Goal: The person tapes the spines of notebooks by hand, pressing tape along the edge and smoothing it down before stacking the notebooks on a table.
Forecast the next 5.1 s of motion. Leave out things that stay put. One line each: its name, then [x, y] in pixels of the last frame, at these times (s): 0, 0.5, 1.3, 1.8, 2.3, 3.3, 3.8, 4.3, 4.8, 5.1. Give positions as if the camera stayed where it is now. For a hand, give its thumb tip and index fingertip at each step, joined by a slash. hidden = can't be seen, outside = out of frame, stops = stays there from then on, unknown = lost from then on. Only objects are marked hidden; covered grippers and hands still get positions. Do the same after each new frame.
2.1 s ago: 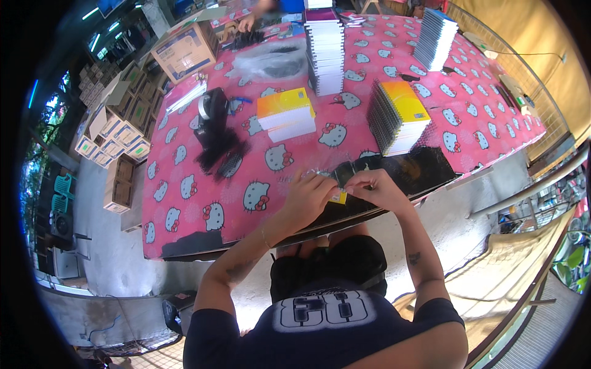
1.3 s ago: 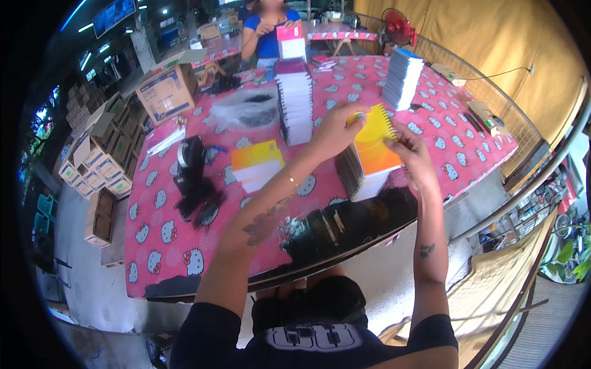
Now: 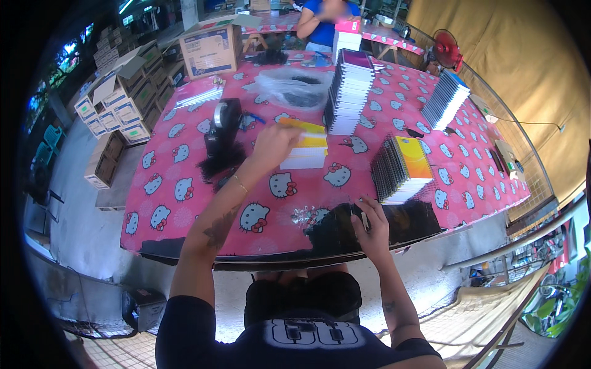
yellow-orange notebook: [302, 127] [334, 229] [331, 229] [330, 229] [329, 232] [327, 235] [325, 233] [325, 230] [332, 234] [341, 239]
thin black spiral coil: hidden hidden [287, 209] [291, 212] [304, 214] [305, 224] [305, 222] [317, 222] [322, 226] hidden
left hand: [295, 143]/[297, 135] [263, 176]/[256, 166] [293, 214]/[294, 203] [298, 219]/[300, 208] [307, 225]/[311, 208] [330, 260]/[326, 228] [334, 266]/[334, 233] [345, 253]/[347, 222] [341, 235]/[342, 229] [342, 238]/[344, 232]
right hand: [353, 219]/[359, 201] [344, 235]/[350, 227] [336, 235]/[331, 223] [335, 235]/[330, 223] [335, 237]/[329, 224] [332, 240]/[327, 227] [329, 240]/[325, 228] [330, 240]/[326, 230] [355, 237]/[351, 232] [352, 235]/[354, 233]

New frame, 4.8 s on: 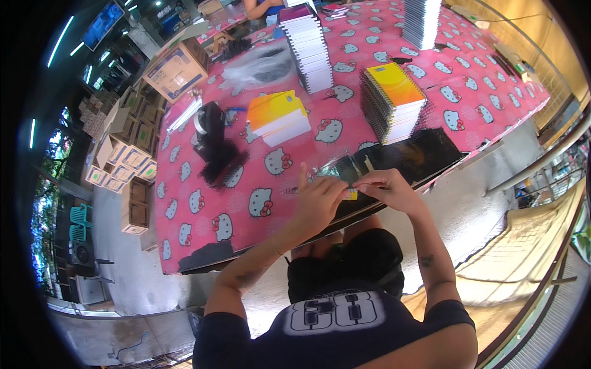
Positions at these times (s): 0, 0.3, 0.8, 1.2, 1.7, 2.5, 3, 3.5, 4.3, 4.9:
yellow-orange notebook: [334, 194] [345, 196] [394, 76] [401, 83] [399, 74] [387, 80] stops
yellow-orange notebook: [274, 107] [274, 107] [274, 107] [274, 107] [274, 107] [274, 107] [275, 104] [269, 106] [339, 187] [320, 186]
left hand: [346, 192]/[345, 185] [347, 195]/[347, 187] [377, 88]/[383, 79] [380, 87]/[388, 80] [387, 61]/[376, 65] [290, 125]/[284, 107] [292, 125]/[289, 108] [281, 122]/[284, 109] [320, 193]/[312, 170] [223, 170]/[219, 163]
right hand: [362, 190]/[358, 185] [359, 188]/[360, 185] [416, 106]/[424, 86] [421, 105]/[431, 84] [382, 82]/[389, 84] [501, 114]/[510, 101] [505, 119]/[516, 105] [516, 124]/[530, 110] [350, 186]/[351, 171] [337, 185]/[334, 173]

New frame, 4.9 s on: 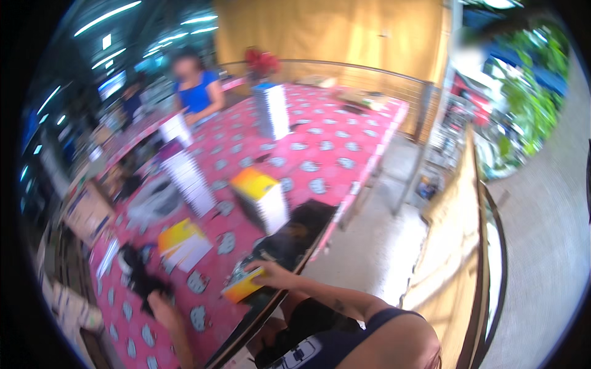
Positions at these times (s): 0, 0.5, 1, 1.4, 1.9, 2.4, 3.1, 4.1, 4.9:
yellow-orange notebook: [245, 285] [260, 281] [259, 282] [258, 283] [260, 287] [258, 283] stops
thin black spiral coil: hidden hidden [219, 293] [222, 292] [227, 286] [228, 281] [223, 280] [236, 286] [231, 292]
left hand: [162, 295]/[157, 289] [224, 294]/[213, 285] [227, 296]/[222, 290] [228, 294]/[224, 291] [251, 297]/[232, 283] [249, 291]/[228, 274] [261, 301]/[235, 280] [247, 289]/[245, 282] [252, 292]/[244, 285]
right hand: [257, 280]/[251, 271] [268, 281]/[261, 275] [266, 281]/[260, 276] [267, 282]/[260, 278] [266, 285]/[261, 279] [265, 282]/[259, 276] [262, 282]/[257, 273] [266, 282]/[260, 275] [264, 287]/[255, 283]

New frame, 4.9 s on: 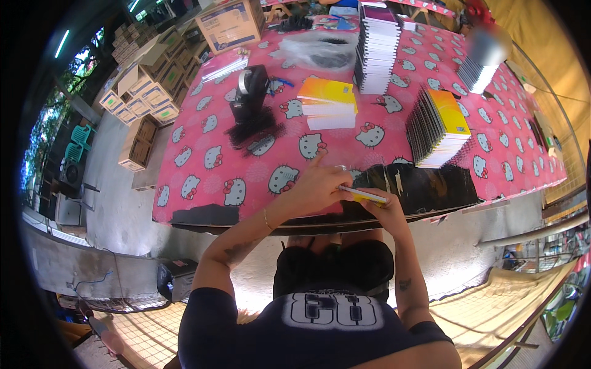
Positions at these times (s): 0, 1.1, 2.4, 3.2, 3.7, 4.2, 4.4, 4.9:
yellow-orange notebook: [359, 194] [356, 192] [351, 192] [359, 194] [440, 93] [452, 111] [445, 106] [450, 110]
thin black spiral coil: [331, 183] [320, 171] [341, 180] [349, 181] hidden hidden hidden hidden
left hand: [351, 198]/[349, 185] [357, 215]/[352, 179] [376, 216]/[373, 181] [370, 196]/[371, 186] [429, 109]/[430, 94] [448, 90]/[451, 75] [391, 76]/[392, 63] [316, 113]/[325, 103]
right hand: [363, 201]/[358, 190] [359, 200]/[355, 187] [360, 196]/[359, 188] [384, 196]/[382, 195] [460, 152]/[476, 131] [463, 115]/[467, 99] [443, 125]/[453, 106] [383, 165]/[392, 138]

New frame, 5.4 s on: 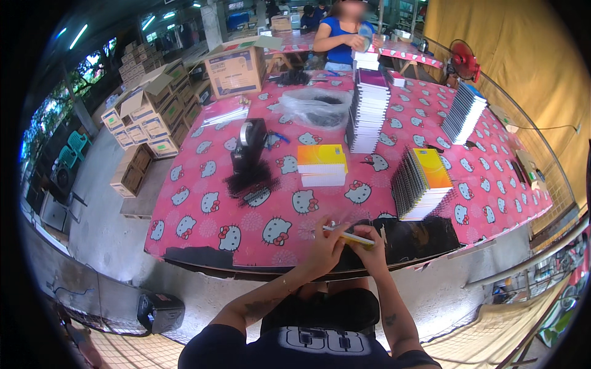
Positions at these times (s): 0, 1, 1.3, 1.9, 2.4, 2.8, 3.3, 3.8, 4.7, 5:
yellow-orange notebook: [351, 237] [352, 239] [350, 238] [350, 240] [358, 244] [358, 248] [355, 249] [351, 246] [349, 242] [346, 245]
thin black spiral coil: hidden [311, 225] [311, 223] [317, 223] [333, 217] [337, 230] [331, 229] [328, 232] [338, 230] [342, 234]
left hand: [346, 241]/[345, 224] [316, 234]/[318, 225] [314, 232]/[316, 222] [322, 231]/[326, 220] [344, 255]/[343, 231] [341, 236]/[346, 229] [348, 258]/[339, 225] [346, 287]/[348, 257] [367, 256]/[364, 221] [364, 274]/[365, 244]
right hand: [354, 243]/[357, 230] [355, 244]/[354, 234] [355, 243]/[354, 234] [356, 245]/[353, 236] [360, 247]/[359, 237] [362, 250]/[359, 239] [356, 247]/[354, 238] [356, 249]/[352, 238] [353, 252]/[350, 240] [350, 253]/[350, 247]

